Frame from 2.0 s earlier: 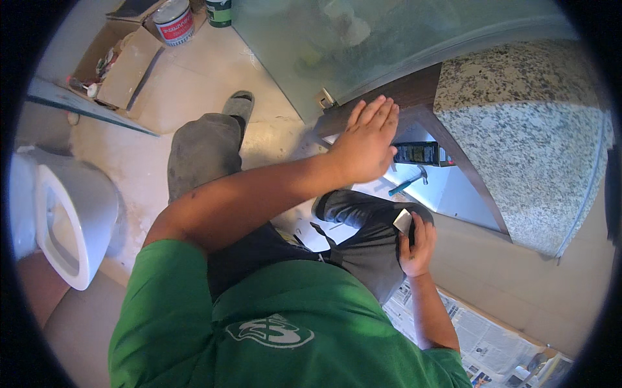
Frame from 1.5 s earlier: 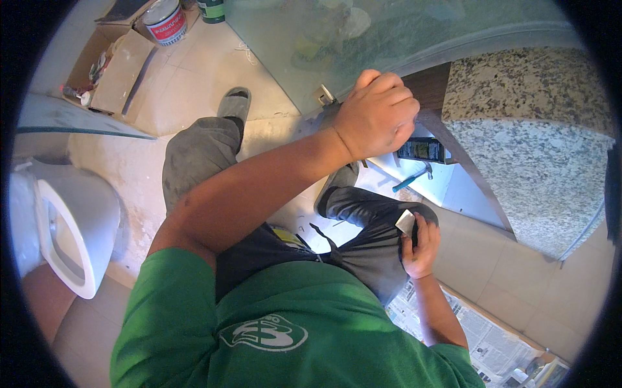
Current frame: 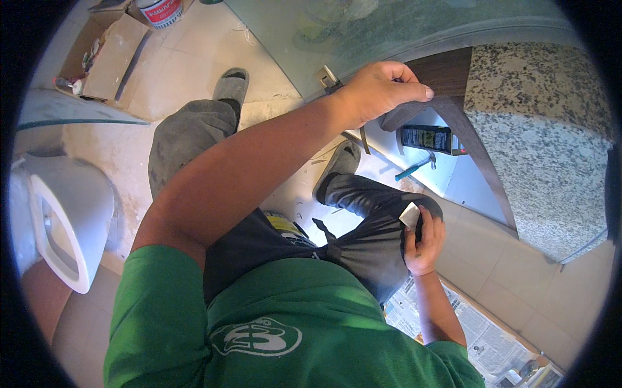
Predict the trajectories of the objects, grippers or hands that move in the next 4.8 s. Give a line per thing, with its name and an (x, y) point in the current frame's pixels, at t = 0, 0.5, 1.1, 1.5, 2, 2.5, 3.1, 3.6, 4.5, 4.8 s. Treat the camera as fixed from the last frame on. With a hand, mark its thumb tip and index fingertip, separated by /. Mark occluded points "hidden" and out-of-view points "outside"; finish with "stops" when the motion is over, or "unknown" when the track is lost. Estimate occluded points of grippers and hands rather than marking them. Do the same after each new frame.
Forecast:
left hand: (427, 96)/(421, 95) (427, 94)/(420, 93) (407, 97)/(407, 90) (407, 92)/(401, 90) (394, 100)/(391, 97) (389, 96)/(386, 96) (393, 87)/(391, 90) (382, 67)/(371, 75) (388, 98)/(378, 96) (383, 91)/(373, 89)

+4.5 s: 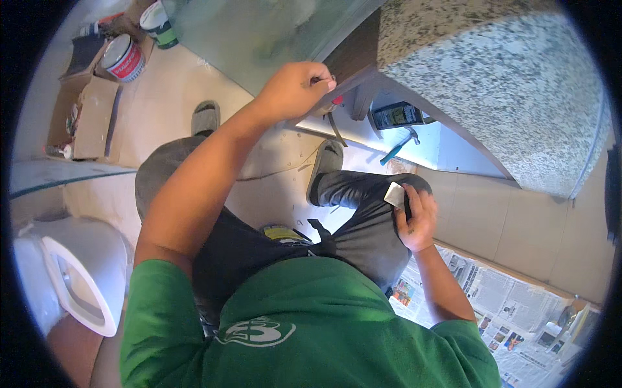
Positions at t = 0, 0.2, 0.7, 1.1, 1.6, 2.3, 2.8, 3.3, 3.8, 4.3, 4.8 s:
flat metal scraper blade: (397, 196) (391, 190) (380, 184) (379, 167) (345, 132) (322, 130) (337, 119) (340, 117) (344, 122) (347, 124) (350, 128)
left hand: (334, 84)/(327, 85) (329, 79)/(322, 81) (304, 72)/(296, 78) (301, 118)/(301, 109) (277, 139)/(270, 129) (282, 147)/(274, 135) (268, 110)/(257, 121) (250, 136)/(252, 137) (266, 154)/(246, 153) (270, 160)/(252, 152) (273, 152)/(256, 145)
right hand: (401, 210)/(406, 185) (399, 207)/(405, 183) (397, 207)/(405, 185) (396, 189)/(402, 168) (355, 141)/(356, 133) (342, 132)/(346, 123) (361, 136)/(361, 136) (369, 155)/(368, 152) (368, 161)/(366, 155) (369, 161)/(371, 161) unknown

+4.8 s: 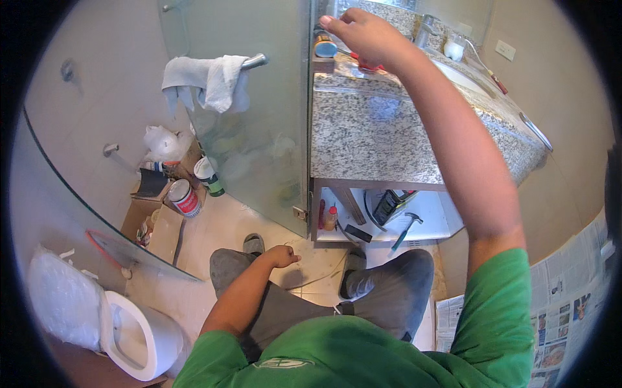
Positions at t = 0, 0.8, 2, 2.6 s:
chisel with black and orange handle: (323, 41) (404, 54) (363, 262) (367, 261)
left hand: (299, 260)/(288, 259) (295, 229)/(293, 240) (317, 36)/(302, 35) (317, 40)/(310, 37)
right hand: (319, 30)/(340, 40) (405, 110)/(404, 99) (361, 298)/(363, 293) (362, 296)/(365, 291)

